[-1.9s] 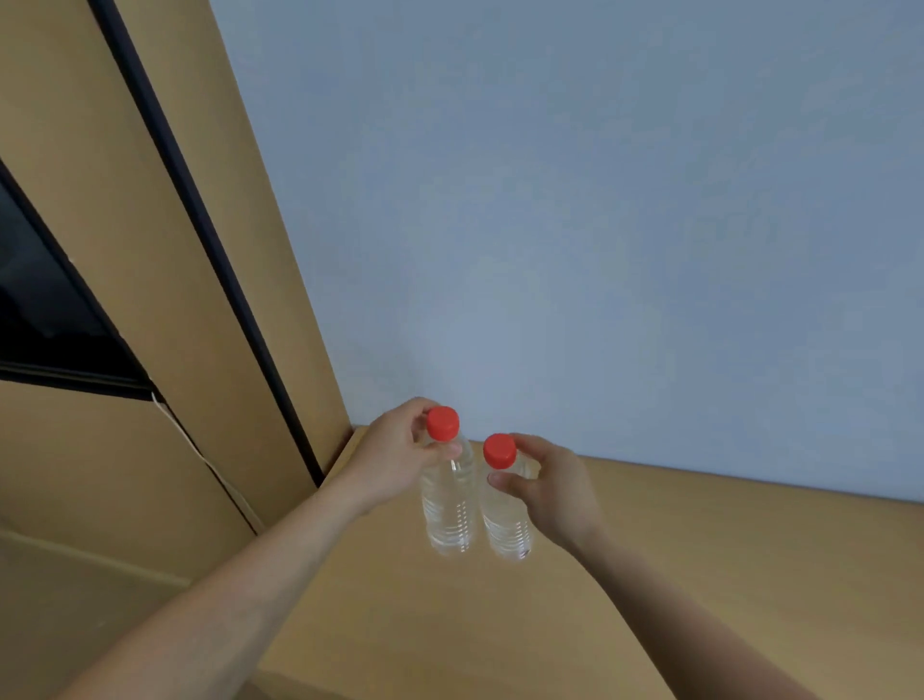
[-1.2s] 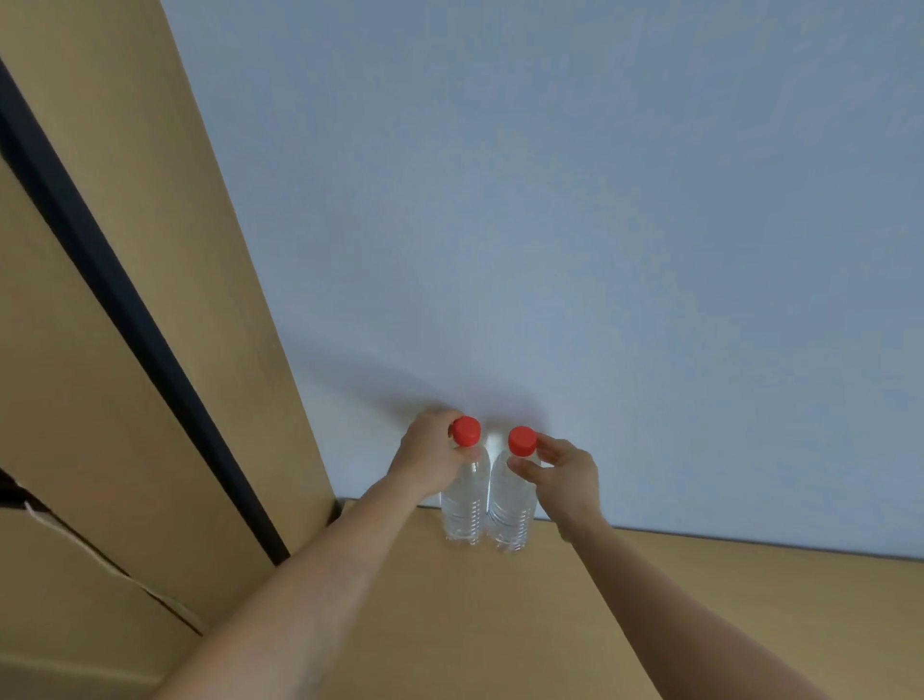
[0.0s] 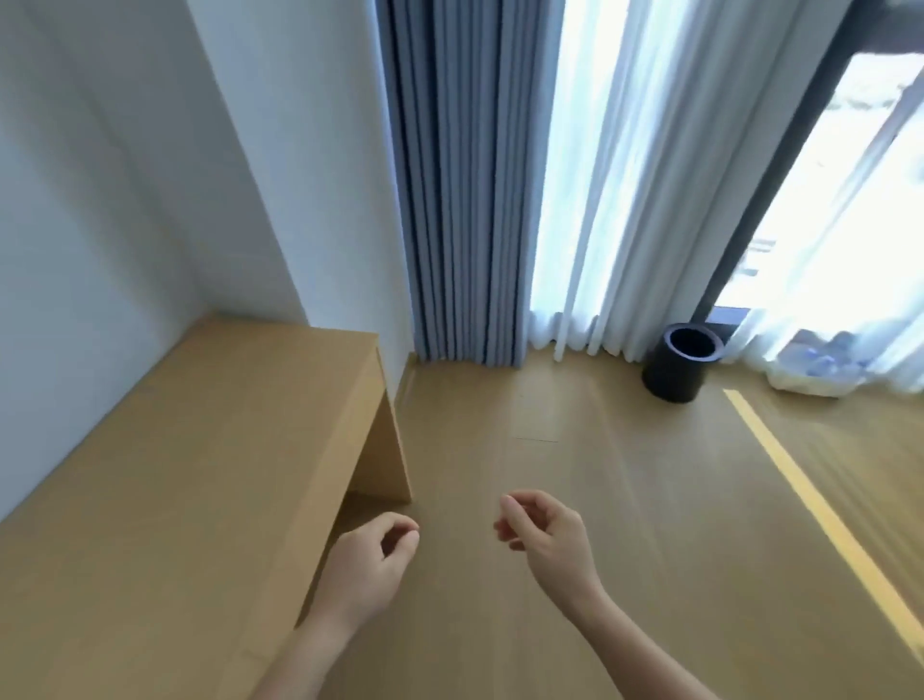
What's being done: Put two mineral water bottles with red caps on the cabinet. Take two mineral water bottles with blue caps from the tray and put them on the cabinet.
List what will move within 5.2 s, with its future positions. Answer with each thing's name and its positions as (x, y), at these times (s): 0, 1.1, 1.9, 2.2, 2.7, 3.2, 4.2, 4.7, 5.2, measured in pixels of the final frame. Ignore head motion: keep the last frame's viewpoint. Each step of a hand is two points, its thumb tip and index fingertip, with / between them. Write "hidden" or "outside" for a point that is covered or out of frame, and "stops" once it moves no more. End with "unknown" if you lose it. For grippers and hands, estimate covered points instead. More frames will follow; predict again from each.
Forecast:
smooth blue-capped water bottle: hidden (841, 374) (841, 374) (841, 374) (841, 374) (839, 375) (829, 354) (839, 336) (871, 291)
ribbed water bottle with blue logo cap: hidden hidden (859, 382) (859, 382) (859, 382) (860, 381) (885, 339) (894, 351) outside
left hand: (417, 535)/(422, 541) outside outside outside (873, 335)/(867, 333) (864, 356)/(856, 351) (856, 335)/(850, 331) (866, 316)/(862, 312) (903, 264)/(900, 255)
right hand: (503, 504)/(497, 509) outside outside outside (893, 351)/(895, 351) (870, 369)/(870, 368) (898, 327)/(900, 325) (905, 338)/(909, 333) outside

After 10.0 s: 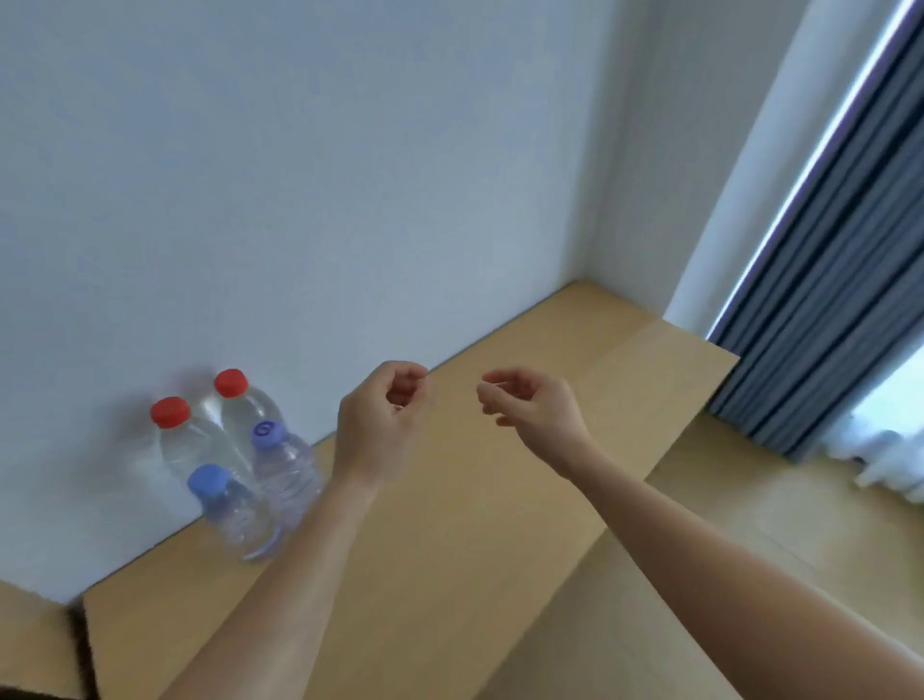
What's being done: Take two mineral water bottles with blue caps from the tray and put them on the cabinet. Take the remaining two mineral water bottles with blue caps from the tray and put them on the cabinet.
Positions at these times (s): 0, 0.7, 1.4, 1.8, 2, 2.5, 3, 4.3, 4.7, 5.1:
left hand: (430, 382)/(433, 379) outside outside outside outside outside outside outside outside unknown
right hand: (477, 386)/(480, 387) outside unknown

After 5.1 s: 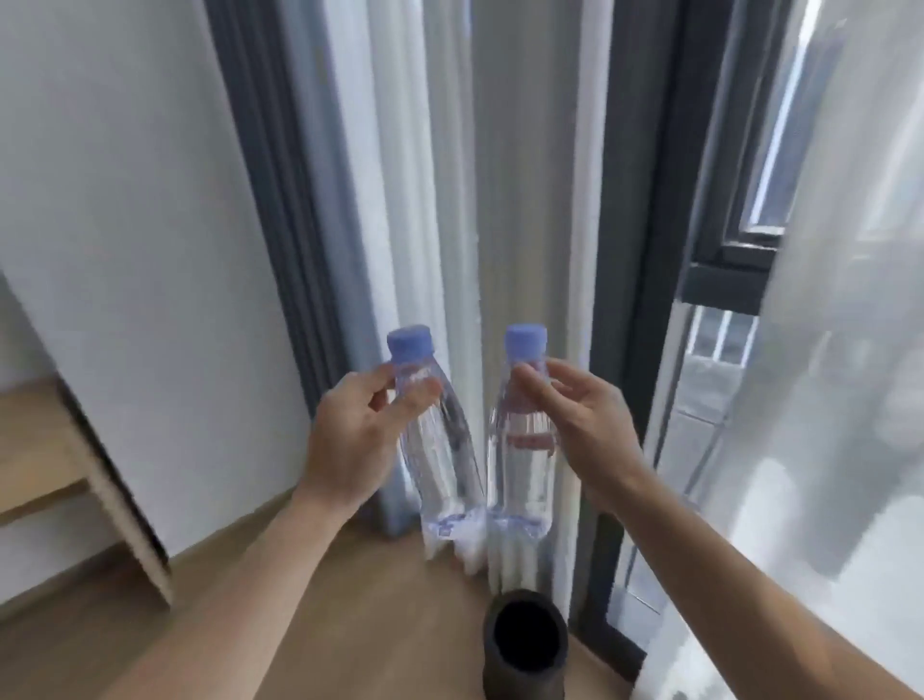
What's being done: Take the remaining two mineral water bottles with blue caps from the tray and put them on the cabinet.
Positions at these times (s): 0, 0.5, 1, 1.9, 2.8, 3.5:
smooth blue-capped water bottle: (436, 440) outside outside outside outside outside
smooth blue-capped water bottle: (523, 437) outside outside outside outside outside
left hand: (439, 379)/(439, 375) outside outside outside outside outside
right hand: (515, 377)/(501, 374) outside outside outside outside outside

